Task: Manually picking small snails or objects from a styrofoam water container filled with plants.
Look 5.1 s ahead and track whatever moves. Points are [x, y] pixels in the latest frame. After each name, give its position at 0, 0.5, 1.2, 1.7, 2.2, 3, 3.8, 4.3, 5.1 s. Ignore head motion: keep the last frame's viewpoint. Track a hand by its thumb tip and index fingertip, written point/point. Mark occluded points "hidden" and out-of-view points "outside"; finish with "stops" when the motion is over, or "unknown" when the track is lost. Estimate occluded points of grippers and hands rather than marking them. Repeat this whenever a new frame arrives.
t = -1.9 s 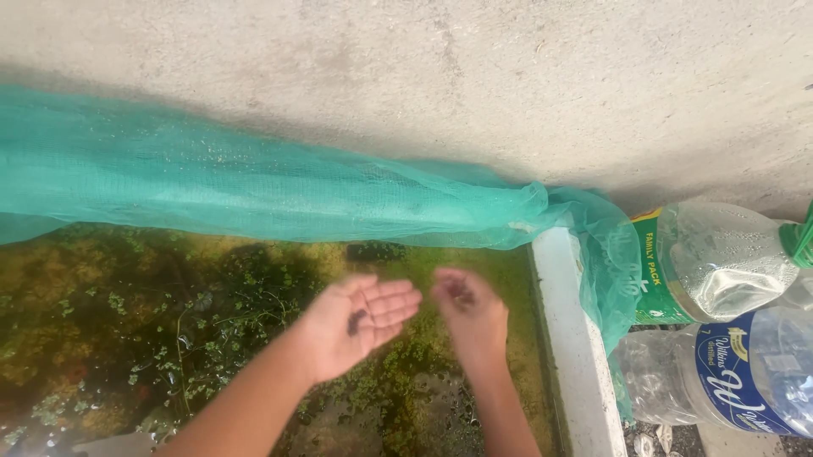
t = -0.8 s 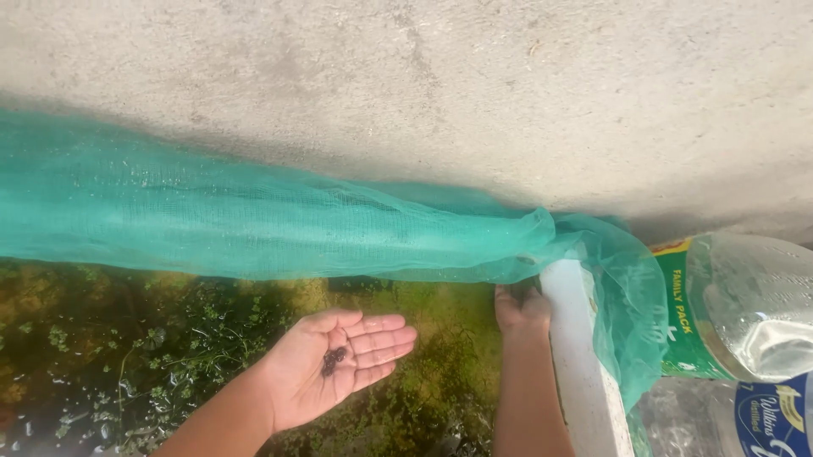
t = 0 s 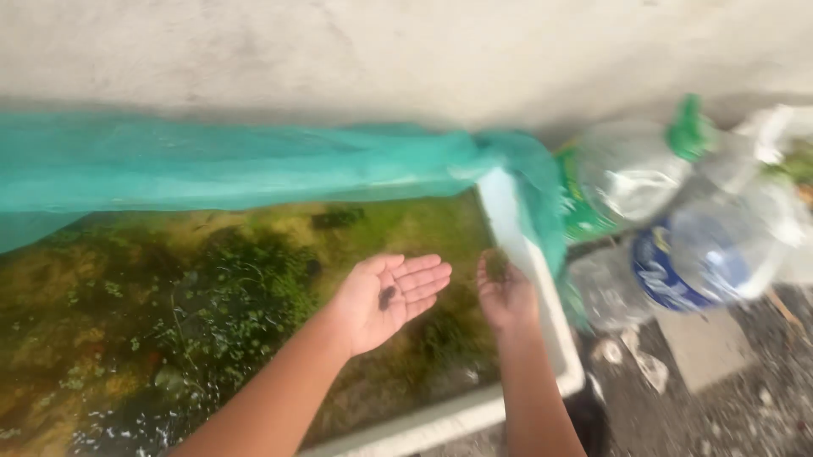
bunch of small dark snails: [387, 297] [468, 404] [447, 380] [274, 283] [194, 300] [174, 273] [310, 237] [173, 259] [91, 264]
small green algae clump: [495, 265] outside hidden hidden hidden hidden hidden hidden hidden
left hand: [397, 259]/[438, 262] [496, 360]/[532, 373] [479, 336]/[515, 345] [276, 239]/[333, 236] [203, 243]/[269, 240] [204, 221]/[238, 207] [310, 209]/[296, 223] [174, 223]/[220, 202] [86, 211]/[157, 204]
right hand: [513, 267]/[504, 255] outside/[603, 455] outside [500, 372]/[490, 353] [342, 361]/[352, 305] [356, 305]/[351, 295] [288, 301]/[280, 280] [211, 336]/[210, 298] [319, 324]/[311, 295]

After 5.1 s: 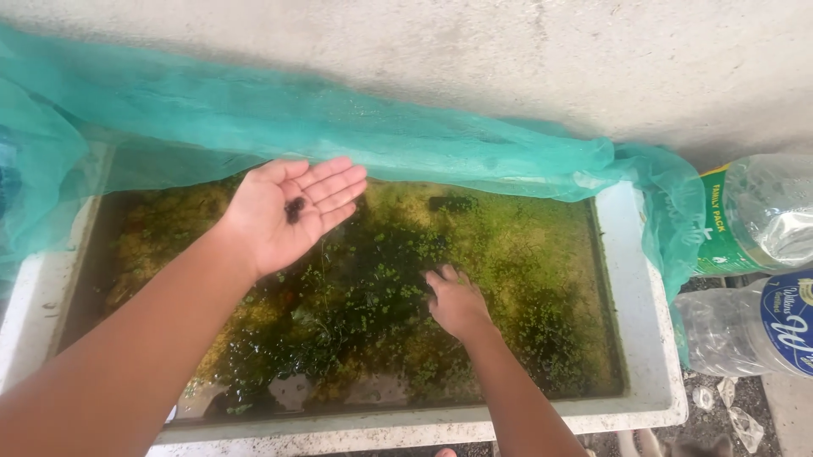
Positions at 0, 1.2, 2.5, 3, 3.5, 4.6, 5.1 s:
bunch of small dark snails: [293, 209] [278, 202] [288, 206] [286, 207] [291, 209] [298, 215] [298, 216]
left hand: [298, 162]/[349, 164] [283, 154]/[337, 159] [296, 158]/[347, 164] [296, 160]/[348, 166] [300, 163]/[351, 168] [311, 171]/[359, 175] [310, 172]/[359, 176]
right hand: [433, 301]/[427, 273] [479, 285]/[479, 270] [459, 288]/[447, 269] [436, 293]/[427, 271] [476, 288]/[474, 270] [424, 303]/[411, 292] [416, 317]/[396, 302]

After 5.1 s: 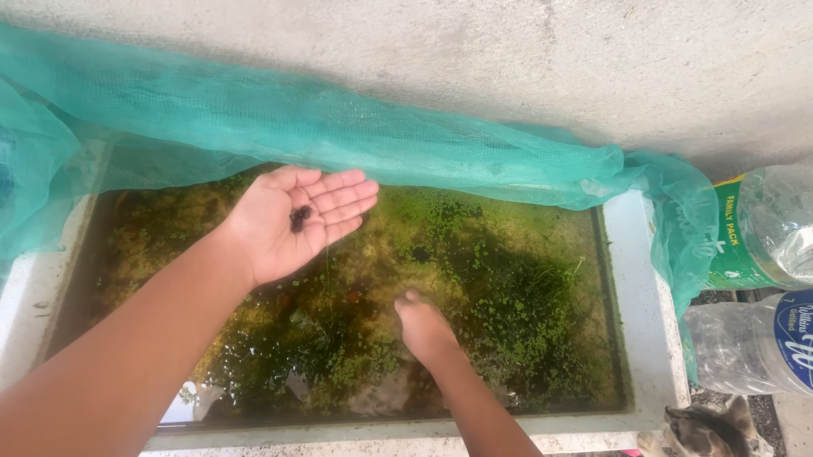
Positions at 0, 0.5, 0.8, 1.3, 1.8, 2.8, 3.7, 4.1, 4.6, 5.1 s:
bunch of small dark snails: [300, 218] [305, 226] [327, 239] [394, 279] [406, 281] [365, 245] [386, 254] [407, 266] [433, 280] [449, 280]
small dark snail: hidden [420, 302] [444, 279] [469, 277] [469, 276] [518, 265] [473, 282] [498, 282] [457, 262] hidden
left hand: [313, 174]/[363, 178] [318, 181]/[368, 189] [340, 187]/[388, 204] [410, 230]/[458, 250] [424, 234]/[471, 251] [397, 192]/[426, 200] [413, 203]/[464, 212] [408, 217]/[434, 230] [435, 213]/[493, 231] [463, 218]/[530, 227]
right hand: [419, 324]/[399, 307] [410, 308]/[404, 298] [442, 286]/[445, 268] [477, 280]/[482, 254] [482, 276]/[483, 253] [533, 267]/[535, 245] [490, 279]/[482, 256] [513, 281]/[513, 258] [484, 274]/[485, 224] [508, 275]/[542, 208]

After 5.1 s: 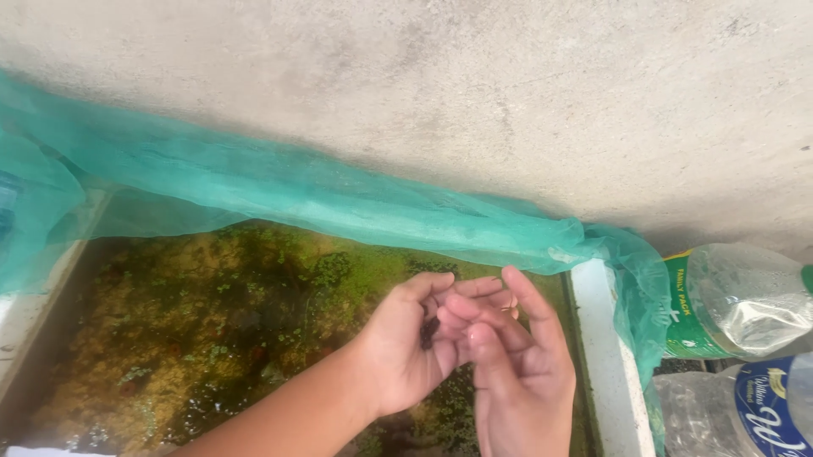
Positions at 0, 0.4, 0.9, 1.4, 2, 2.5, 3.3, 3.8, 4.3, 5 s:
bunch of small dark snails: [428, 331] [434, 335] hidden hidden hidden hidden hidden outside outside outside
left hand: [441, 276]/[499, 287] [450, 281]/[501, 296] [427, 287]/[450, 306] [427, 287]/[448, 304] [428, 285]/[448, 300] [471, 311]/[473, 316] [640, 345]/[646, 347] outside outside outside
right hand: [479, 329]/[509, 270] [490, 327]/[513, 273] [508, 333]/[528, 284] [556, 381]/[593, 302] [575, 390]/[606, 314] [647, 449]/[652, 381] outside outside outside outside

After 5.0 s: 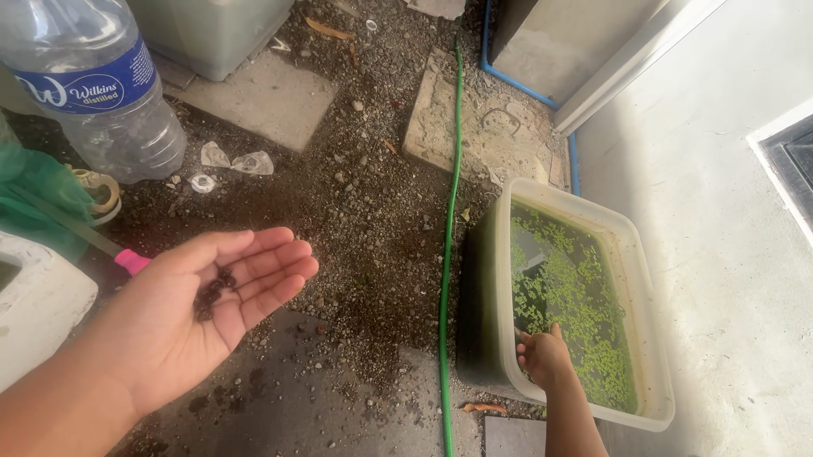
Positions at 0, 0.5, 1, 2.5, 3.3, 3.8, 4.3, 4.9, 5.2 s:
bunch of small dark snails: [212, 293] [137, 283] hidden hidden hidden hidden hidden hidden hidden
left hand: [243, 231]/[285, 239] [161, 216]/[215, 217] unknown
right hand: [531, 343]/[559, 326] [536, 314]/[555, 295] [322, 224]/[319, 201] outside outside outside outside outside outside

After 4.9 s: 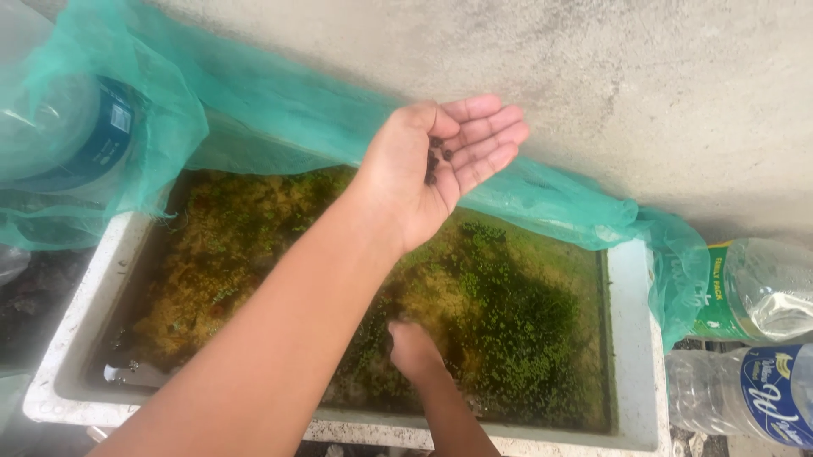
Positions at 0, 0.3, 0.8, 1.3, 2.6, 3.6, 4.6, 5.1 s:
bunch of small dark snails: [436, 159] [427, 161] [413, 197] [398, 193] [382, 169] [348, 150] [355, 160] [357, 161]
left hand: [453, 124]/[499, 102] [445, 123]/[490, 107] [409, 150]/[462, 161] [403, 140]/[462, 151] [400, 149]/[435, 124] [366, 132]/[404, 104] [371, 142]/[408, 119] [373, 143]/[411, 121]
right hand: [402, 345]/[394, 336] [406, 337]/[401, 331] [489, 207]/[493, 195] [494, 209]/[483, 197] [401, 392]/[394, 380] [388, 392]/[384, 389] [385, 399]/[390, 391] [390, 402]/[393, 394]

